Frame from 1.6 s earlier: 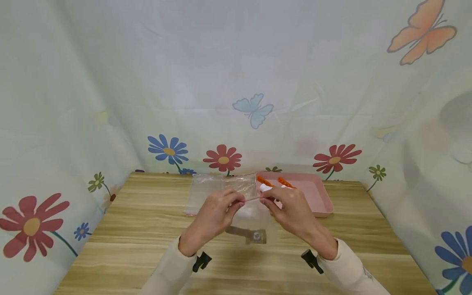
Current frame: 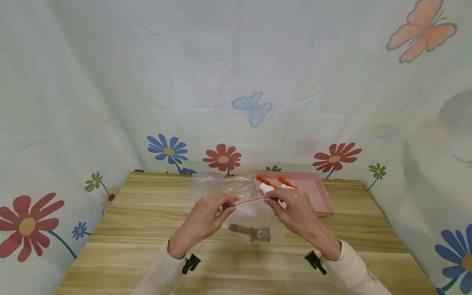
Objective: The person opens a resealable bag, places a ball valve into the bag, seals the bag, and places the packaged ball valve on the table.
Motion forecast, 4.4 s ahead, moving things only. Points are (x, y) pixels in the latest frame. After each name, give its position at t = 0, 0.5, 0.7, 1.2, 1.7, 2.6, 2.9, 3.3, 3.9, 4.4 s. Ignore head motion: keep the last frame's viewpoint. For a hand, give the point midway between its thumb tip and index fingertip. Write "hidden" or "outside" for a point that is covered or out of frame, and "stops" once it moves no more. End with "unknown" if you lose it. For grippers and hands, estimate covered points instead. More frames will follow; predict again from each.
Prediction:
left hand: (240, 208) (241, 210) (241, 211) (239, 212) (234, 213) (228, 212) (230, 211) (237, 209) (244, 208) (238, 212)

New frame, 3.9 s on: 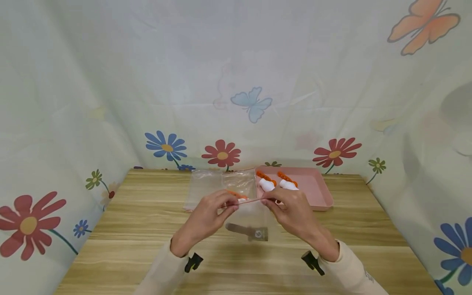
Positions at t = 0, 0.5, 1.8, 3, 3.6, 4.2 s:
clear zip bag containing a metal ball valve: (247, 222) (249, 225) (247, 234) (245, 218) (245, 214) (244, 213)
left hand: (243, 206) (237, 209) (228, 216) (229, 194) (230, 189) (228, 187)
right hand: (265, 201) (265, 201) (275, 213) (266, 186) (264, 182) (264, 181)

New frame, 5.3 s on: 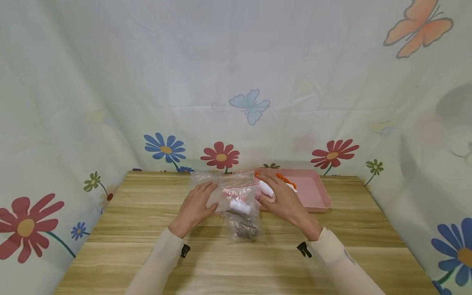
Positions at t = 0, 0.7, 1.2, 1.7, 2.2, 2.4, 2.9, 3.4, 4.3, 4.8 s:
clear zip bag with red seal: (204, 189) (204, 189) (204, 189) (205, 191) (207, 189) (206, 188) (216, 185) (224, 183) (242, 191) (238, 192)
left hand: (222, 192) (213, 200) (212, 205) (208, 204) (208, 197) (207, 193) (211, 191) (223, 190) (242, 196) (244, 200)
right hand: (259, 184) (252, 204) (249, 213) (249, 213) (243, 209) (242, 207) (242, 204) (243, 202) (247, 198) (254, 201)

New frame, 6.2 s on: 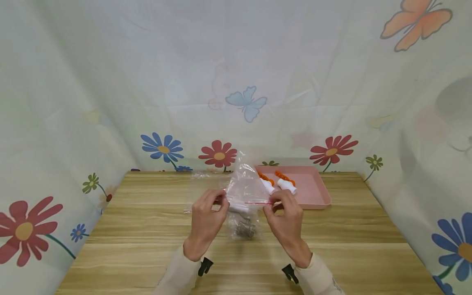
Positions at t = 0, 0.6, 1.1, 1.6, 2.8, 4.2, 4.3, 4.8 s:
clear zip bag with red seal: (246, 184) (245, 184) (242, 193) (241, 203) (235, 212) (233, 215) stops
right hand: (272, 200) (270, 197) (265, 197) (264, 199) (269, 178) (278, 165) (279, 166) (282, 173)

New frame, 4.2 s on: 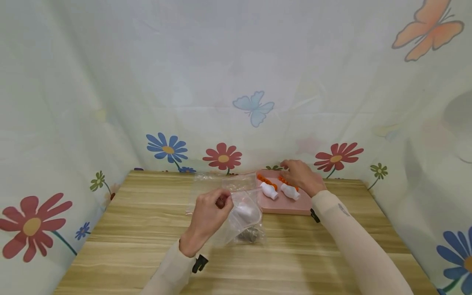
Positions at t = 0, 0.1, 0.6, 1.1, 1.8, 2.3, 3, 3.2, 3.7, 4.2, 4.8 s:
white ball valve with orange handle: (290, 189) (290, 189) (290, 189) (290, 189) (289, 195) (290, 196) (288, 194) (285, 191) (284, 187) (282, 180) (281, 181)
right hand: (282, 169) (283, 170) (286, 177) (287, 179) (287, 182) (287, 181) (287, 176) (287, 176) (288, 170) (288, 162) (289, 161)

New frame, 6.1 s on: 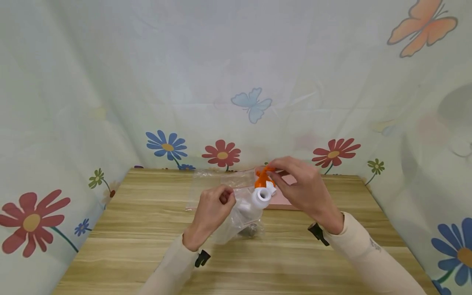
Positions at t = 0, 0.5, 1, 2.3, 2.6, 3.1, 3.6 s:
white ball valve with orange handle: (260, 193) (253, 203) (251, 207) (244, 214) (244, 217) (237, 223) (241, 224)
right hand: (270, 174) (261, 181) (258, 188) (248, 199) (248, 201) (246, 204) (251, 199)

